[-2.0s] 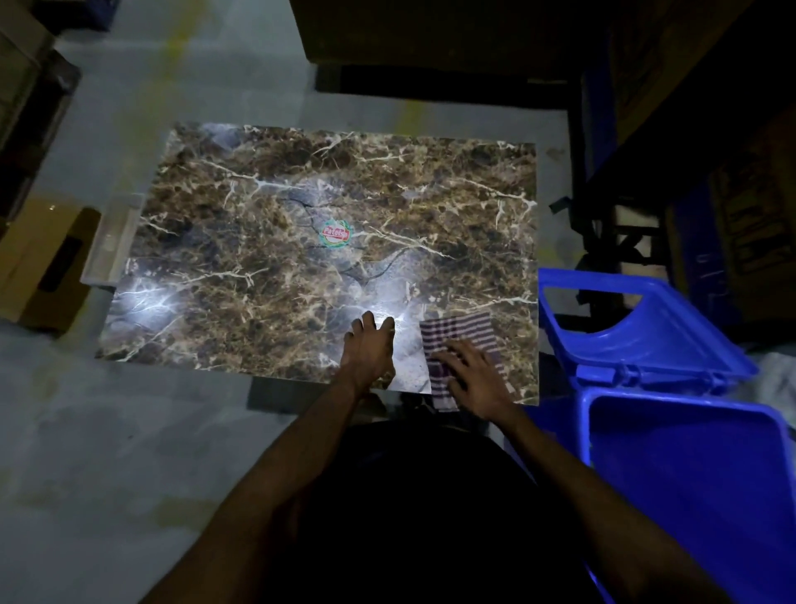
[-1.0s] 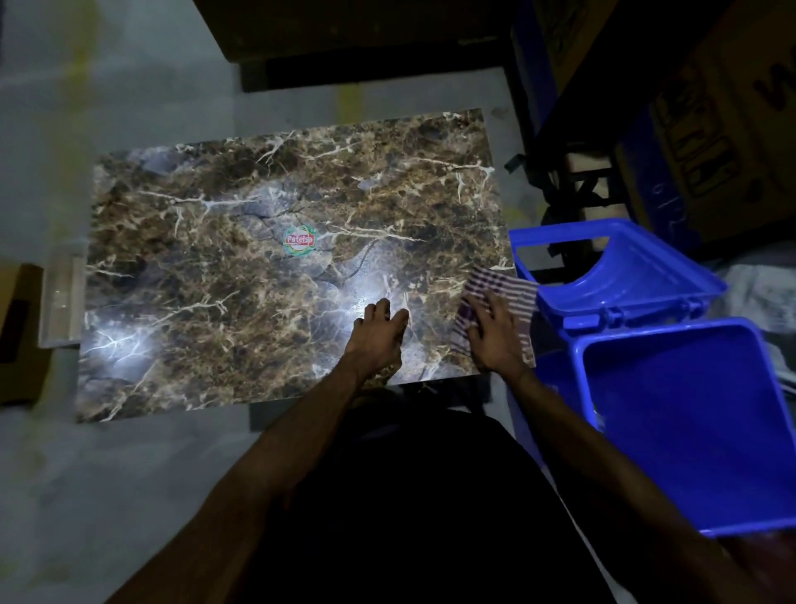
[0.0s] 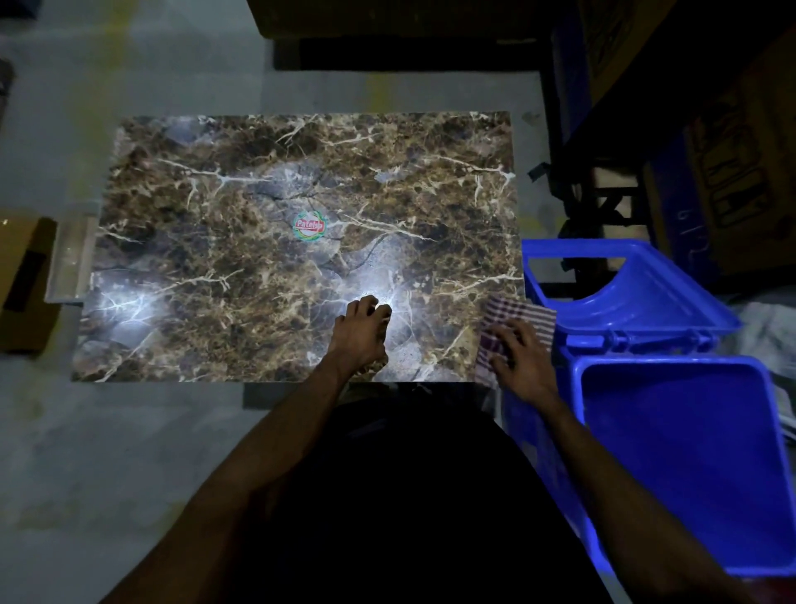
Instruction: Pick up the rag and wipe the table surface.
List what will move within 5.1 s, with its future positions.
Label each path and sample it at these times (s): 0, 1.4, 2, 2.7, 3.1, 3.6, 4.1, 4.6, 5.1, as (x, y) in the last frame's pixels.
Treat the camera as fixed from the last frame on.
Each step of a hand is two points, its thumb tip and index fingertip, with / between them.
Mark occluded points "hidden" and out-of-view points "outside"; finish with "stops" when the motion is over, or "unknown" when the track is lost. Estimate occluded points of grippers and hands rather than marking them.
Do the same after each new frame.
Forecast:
purple and white checkered rag: (515, 342) (421, 280) (393, 266) (366, 267) (379, 246) (400, 255) (432, 293) (456, 301) (474, 292)
left hand: (378, 337)/(384, 318) (371, 341)/(357, 284) (355, 328)/(347, 277) (328, 305)/(321, 258) (324, 296)/(320, 246) (328, 299)/(312, 247) (335, 296)/(333, 246) (400, 313)/(394, 261) (431, 318)/(423, 261)
right hand: (496, 360)/(493, 330) (395, 299)/(406, 263) (369, 284)/(373, 255) (347, 291)/(344, 260) (356, 262)/(363, 234) (380, 265)/(392, 239) (418, 302)/(422, 281) (442, 318)/(436, 287) (457, 306)/(451, 277)

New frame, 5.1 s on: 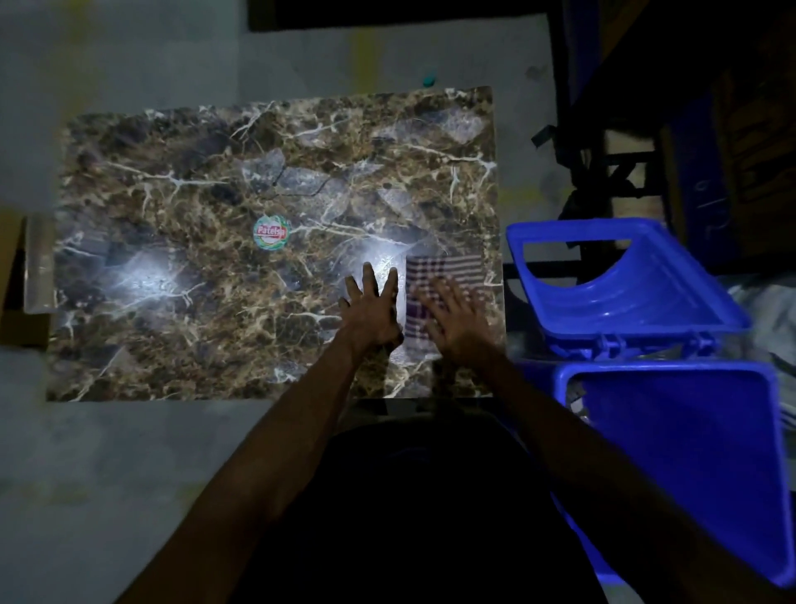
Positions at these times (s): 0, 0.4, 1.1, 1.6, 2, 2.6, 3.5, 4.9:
purple and white checkered rag: (445, 303) (474, 261) (453, 241) (463, 208) (482, 240) (459, 238) (330, 219) (382, 245)
left hand: (401, 331)/(391, 269) (391, 320)/(394, 268) (379, 312)/(385, 251) (366, 283)/(359, 220) (370, 290)/(361, 221) (311, 288)/(304, 239) (290, 263)/(267, 201) (302, 266)/(301, 212)
right hand: (428, 319)/(421, 287) (452, 273)/(454, 240) (430, 252)/(433, 222) (441, 218)/(449, 188) (461, 252)/(462, 223) (442, 252)/(438, 220) (308, 230)/(310, 204) (364, 261)/(363, 235)

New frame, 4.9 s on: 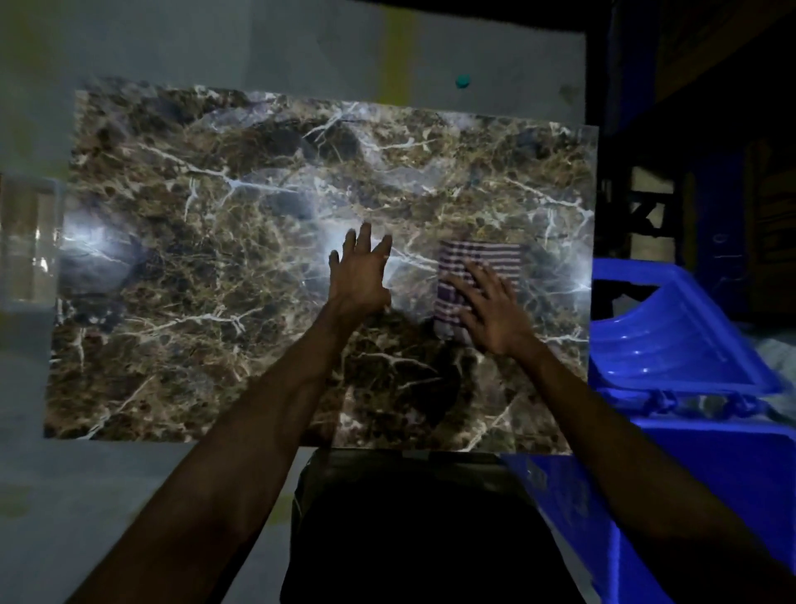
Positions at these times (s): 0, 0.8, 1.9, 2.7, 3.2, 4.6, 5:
purple and white checkered rag: (479, 290) (579, 244) (529, 196) (414, 225) (398, 214) (435, 152) (437, 178)
left hand: (380, 299)/(383, 238) (482, 308)/(486, 254) (448, 277)/(425, 205) (386, 267)/(343, 189) (365, 266)/(343, 193) (361, 253)/(348, 166) (360, 251)/(347, 167)
right hand: (458, 306)/(453, 274) (557, 251)/(566, 219) (506, 208)/(511, 179) (394, 248)/(385, 217) (374, 233)/(367, 203) (408, 166)/(412, 134) (419, 202)/(409, 167)

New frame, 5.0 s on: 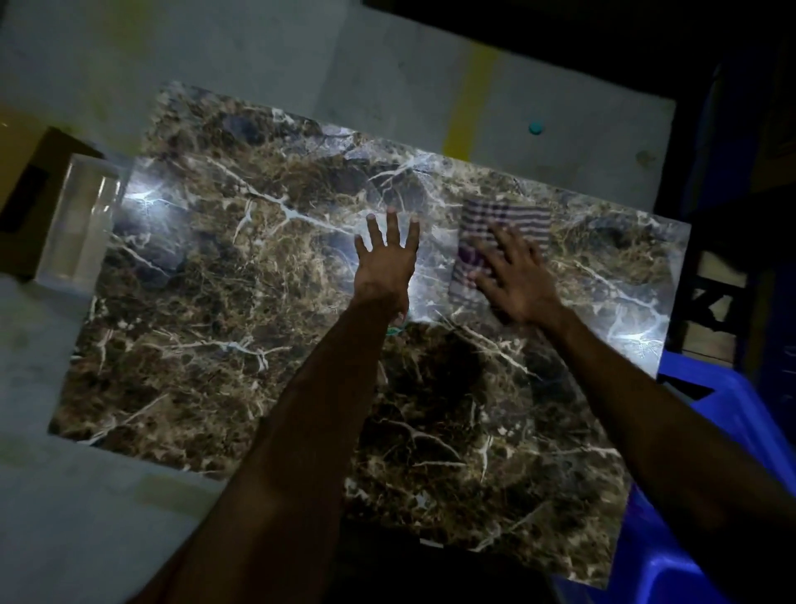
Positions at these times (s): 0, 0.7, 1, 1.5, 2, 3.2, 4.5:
purple and white checkered rag: (501, 252) (500, 204) (476, 236) (467, 230) (486, 221) (539, 252) (598, 270)
left hand: (401, 306)/(407, 219) (399, 305)/(407, 219) (401, 309)/(407, 219) (398, 304)/(408, 219) (402, 311)/(408, 218) (460, 304)/(499, 212) (491, 259)/(523, 221)
right hand: (476, 272)/(473, 233) (470, 212)/(479, 175) (450, 254)/(447, 218) (444, 246)/(440, 212) (458, 234)/(463, 200) (511, 263)/(516, 230) (569, 282)/(577, 246)

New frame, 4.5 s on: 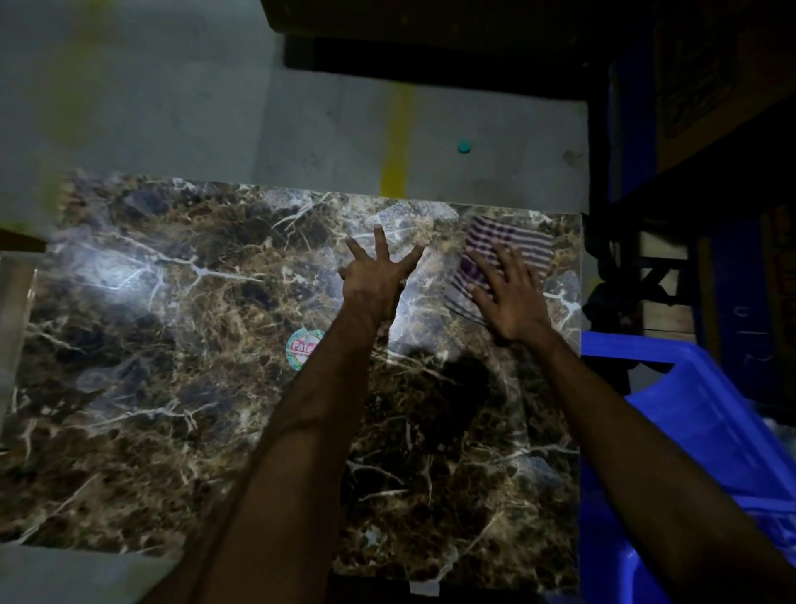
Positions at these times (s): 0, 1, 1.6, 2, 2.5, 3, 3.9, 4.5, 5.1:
purple and white checkered rag: (500, 271) (459, 281) (477, 308) (480, 261) (510, 251) (557, 262) (503, 243) (558, 237) (563, 362)
left hand: (400, 279)/(420, 239) (392, 288)/(421, 243) (399, 281)/(418, 246) (398, 283)/(418, 246) (400, 282)/(419, 248) (391, 285)/(432, 248) (431, 330)/(458, 252) (430, 325)/(454, 248) (451, 324)/(459, 278)
right hand: (475, 287)/(477, 253) (435, 296)/(433, 261) (456, 323)/(452, 289) (454, 271)/(457, 240) (483, 257)/(490, 226) (535, 271)/(539, 242) (475, 253)/(479, 222) (541, 238)/(548, 209) (541, 379)/(548, 344)

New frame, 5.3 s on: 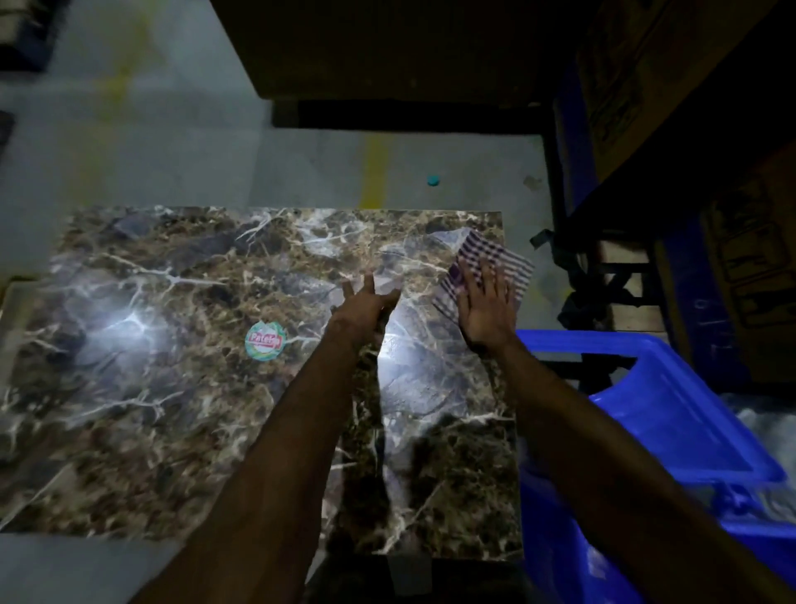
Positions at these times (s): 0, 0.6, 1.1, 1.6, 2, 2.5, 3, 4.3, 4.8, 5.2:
purple and white checkered rag: (483, 280) (479, 481) (461, 486) (459, 478) (485, 510) (504, 510) (498, 490) (425, 225) (456, 231) (287, 225)
left hand: (382, 339)/(399, 291) (406, 441)/(396, 399) (381, 516)/(375, 475) (380, 515)/(376, 476) (381, 514)/(376, 475) (381, 516)/(375, 476) (402, 462)/(398, 423) (415, 283)/(405, 263) (397, 293)/(390, 269) (232, 266)/(224, 246)
right hand: (465, 292)/(469, 264) (450, 504)/(457, 463) (437, 505)/(446, 465) (432, 487)/(440, 447) (462, 522)/(468, 476) (487, 523)/(493, 479) (477, 506)/(489, 467) (406, 231)/(405, 207) (435, 225)/(448, 218) (263, 224)/(273, 207)

